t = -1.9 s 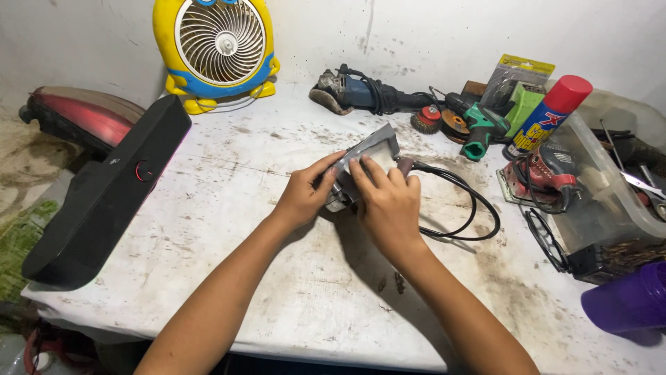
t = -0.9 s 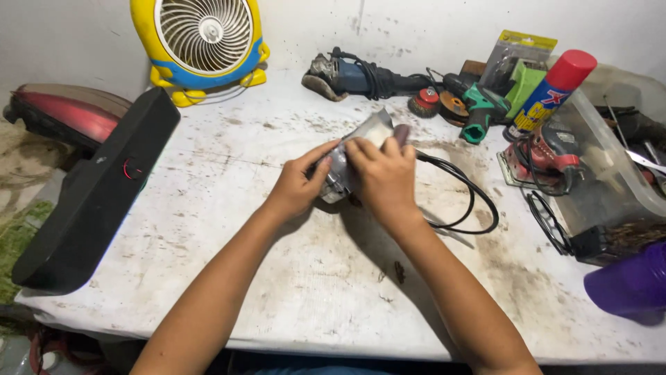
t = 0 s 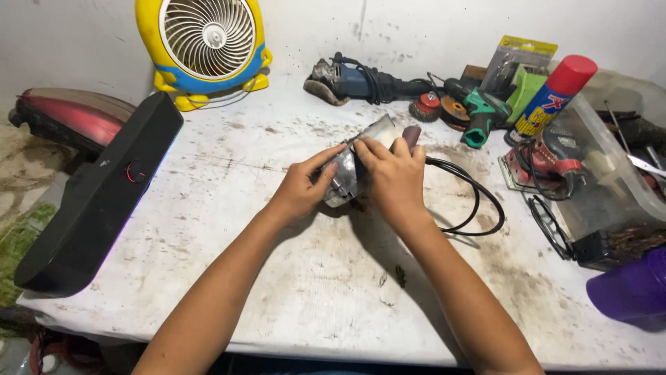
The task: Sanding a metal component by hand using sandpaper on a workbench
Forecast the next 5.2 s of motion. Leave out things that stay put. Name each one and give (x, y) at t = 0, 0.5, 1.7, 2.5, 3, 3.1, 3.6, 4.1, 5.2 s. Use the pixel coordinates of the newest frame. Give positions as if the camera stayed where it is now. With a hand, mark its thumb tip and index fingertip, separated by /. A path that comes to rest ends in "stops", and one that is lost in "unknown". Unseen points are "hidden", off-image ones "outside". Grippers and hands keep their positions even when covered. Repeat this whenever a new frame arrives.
maroon sandpaper sheet: (389, 140) (388, 137) (390, 140) (385, 141) (379, 151) (390, 139) (383, 144) stops
right hand: (370, 164)/(354, 142) (369, 160)/(352, 140) (369, 161)/(356, 140) (368, 168)/(353, 147) (356, 175)/(341, 151) (369, 159)/(357, 137) (362, 167)/(349, 146) (356, 170)/(344, 148) (359, 172)/(343, 151)

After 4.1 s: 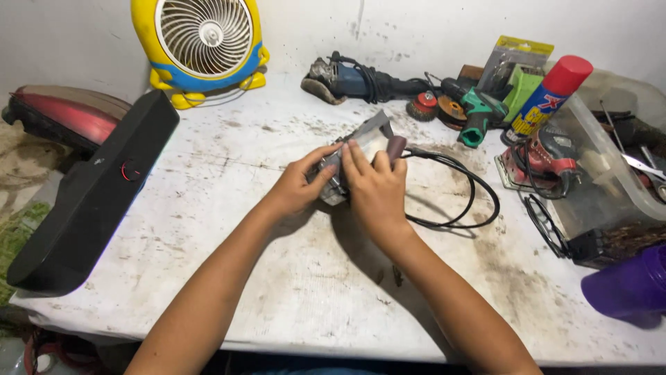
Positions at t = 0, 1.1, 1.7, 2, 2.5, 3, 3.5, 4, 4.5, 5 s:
maroon sandpaper sheet: (379, 150) (378, 147) (464, 100) (466, 97) (415, 121) (402, 133) (405, 140) (402, 140) (395, 148) (389, 152)
left hand: (338, 167)/(344, 146) (335, 166)/(341, 144) (315, 155)/(329, 141) (314, 153)/(330, 144) (319, 153)/(334, 145) (328, 162)/(347, 146) (334, 161)/(351, 146) (334, 161)/(349, 145) (334, 161)/(348, 144) (339, 163)/(353, 146)
right hand: (354, 171)/(342, 148) (357, 173)/(341, 151) (443, 144)/(427, 95) (455, 132)/(439, 99) (402, 156)/(373, 132) (382, 159)/(366, 141) (381, 161)/(366, 143) (378, 159)/(364, 140) (371, 169)/(358, 150) (364, 173)/(351, 152)

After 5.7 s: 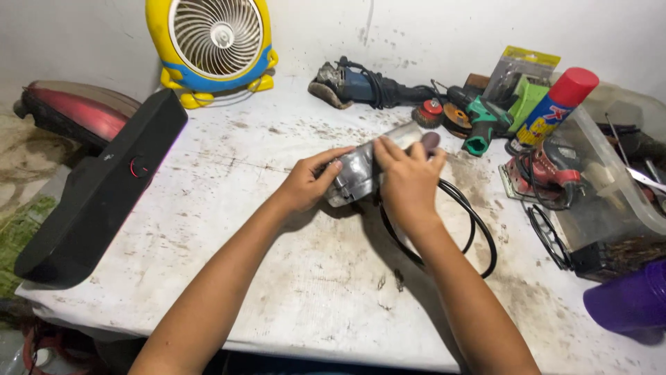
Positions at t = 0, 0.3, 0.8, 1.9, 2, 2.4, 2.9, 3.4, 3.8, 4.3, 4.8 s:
maroon sandpaper sheet: (411, 141) (414, 139) (397, 147) (413, 138) (415, 135) (440, 135) (390, 152) (390, 153) (380, 158) (380, 156) (390, 153)
left hand: (341, 165)/(355, 148) (342, 166)/(356, 149) (338, 163)/(353, 148) (346, 166)/(361, 149) (348, 167)/(364, 148) (349, 166)/(363, 150) (353, 189)/(356, 146) (354, 196)/(357, 149) stops
right hand: (391, 167)/(376, 144) (397, 168)/(380, 143) (379, 173)/(360, 151) (396, 171)/(376, 147) (402, 169)/(379, 142) (426, 158)/(407, 135) (366, 179)/(354, 156) (366, 179)/(352, 160) (353, 184)/(341, 164) (357, 183)/(344, 163) (363, 175)/(353, 158)

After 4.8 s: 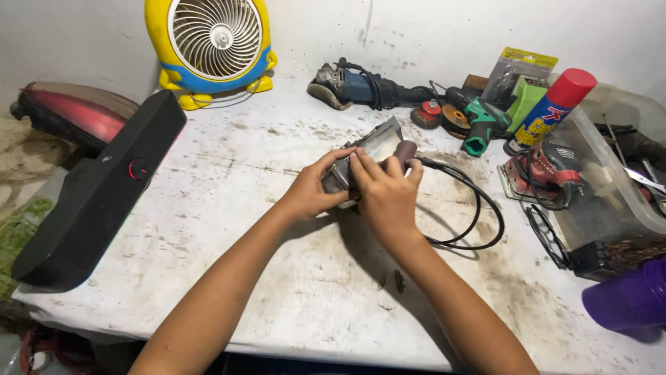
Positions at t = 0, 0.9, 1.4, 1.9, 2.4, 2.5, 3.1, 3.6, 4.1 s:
maroon sandpaper sheet: (389, 152) (391, 152) (380, 156) (378, 156) (384, 153) (380, 155) (385, 146) (394, 140) (425, 125)
right hand: (363, 175)/(352, 158) (365, 173)/(354, 153) (353, 181)/(340, 162) (353, 181)/(341, 166) (347, 182)/(345, 162) (351, 181)/(342, 163) (366, 172)/(347, 156) (374, 165)/(358, 149) (409, 149)/(394, 125)

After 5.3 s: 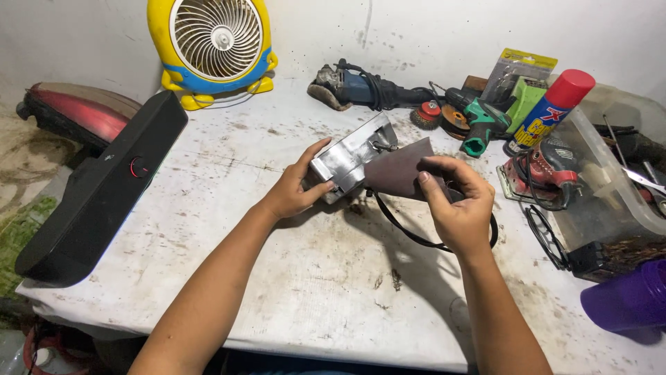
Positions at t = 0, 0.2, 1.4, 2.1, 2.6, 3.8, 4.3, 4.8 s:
maroon sandpaper sheet: (403, 173) (405, 177) (390, 163) (395, 164) (398, 172) (386, 185) (386, 189) (385, 195)
left hand: (332, 187)/(330, 140) (333, 189)/(332, 142) (346, 194)/(348, 155) (347, 194)/(348, 155) (337, 190)/(338, 151) (349, 198)/(351, 151) (349, 197)/(353, 150) (348, 201)/(357, 150)
right hand: (421, 176)/(424, 159) (402, 199)/(421, 151) (381, 199)/(366, 154) (382, 205)/(373, 153) (395, 210)/(384, 186) (370, 224)/(357, 181) (373, 235)/(356, 186) (369, 243)/(354, 191)

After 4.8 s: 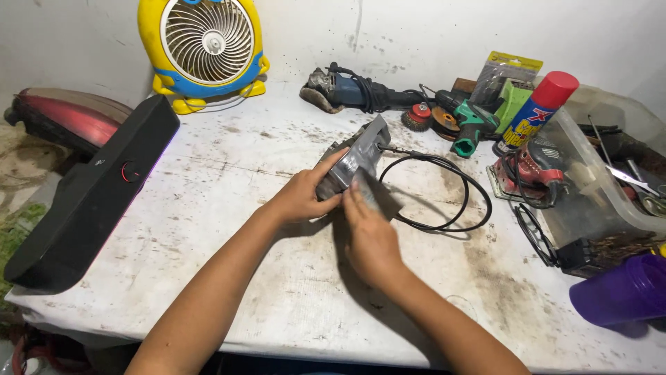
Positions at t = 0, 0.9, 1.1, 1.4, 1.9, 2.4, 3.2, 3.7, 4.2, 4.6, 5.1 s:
maroon sandpaper sheet: (376, 195) (373, 160) (370, 158) (364, 155) (368, 156) (361, 153) (418, 144) (381, 175) (388, 169) (398, 166) (374, 187)
left hand: (340, 202)/(348, 152) (347, 197)/(347, 151) (346, 195)/(347, 151) (349, 198)/(345, 158) (349, 195)/(346, 151) (347, 196)/(341, 162) (345, 195)/(343, 152) (344, 194)/(342, 151) (338, 185)/(342, 153) (316, 169)/(326, 147) (318, 168)/(330, 147)
right hand: (361, 243)/(346, 192) (374, 192)/(353, 181) (370, 190)/(353, 181) (363, 186)/(352, 180) (360, 186)/(354, 181) (352, 188)/(346, 176) (405, 173)/(394, 158) (370, 200)/(361, 184) (375, 194)/(366, 179) (385, 190)/(386, 185) (372, 200)/(376, 197)

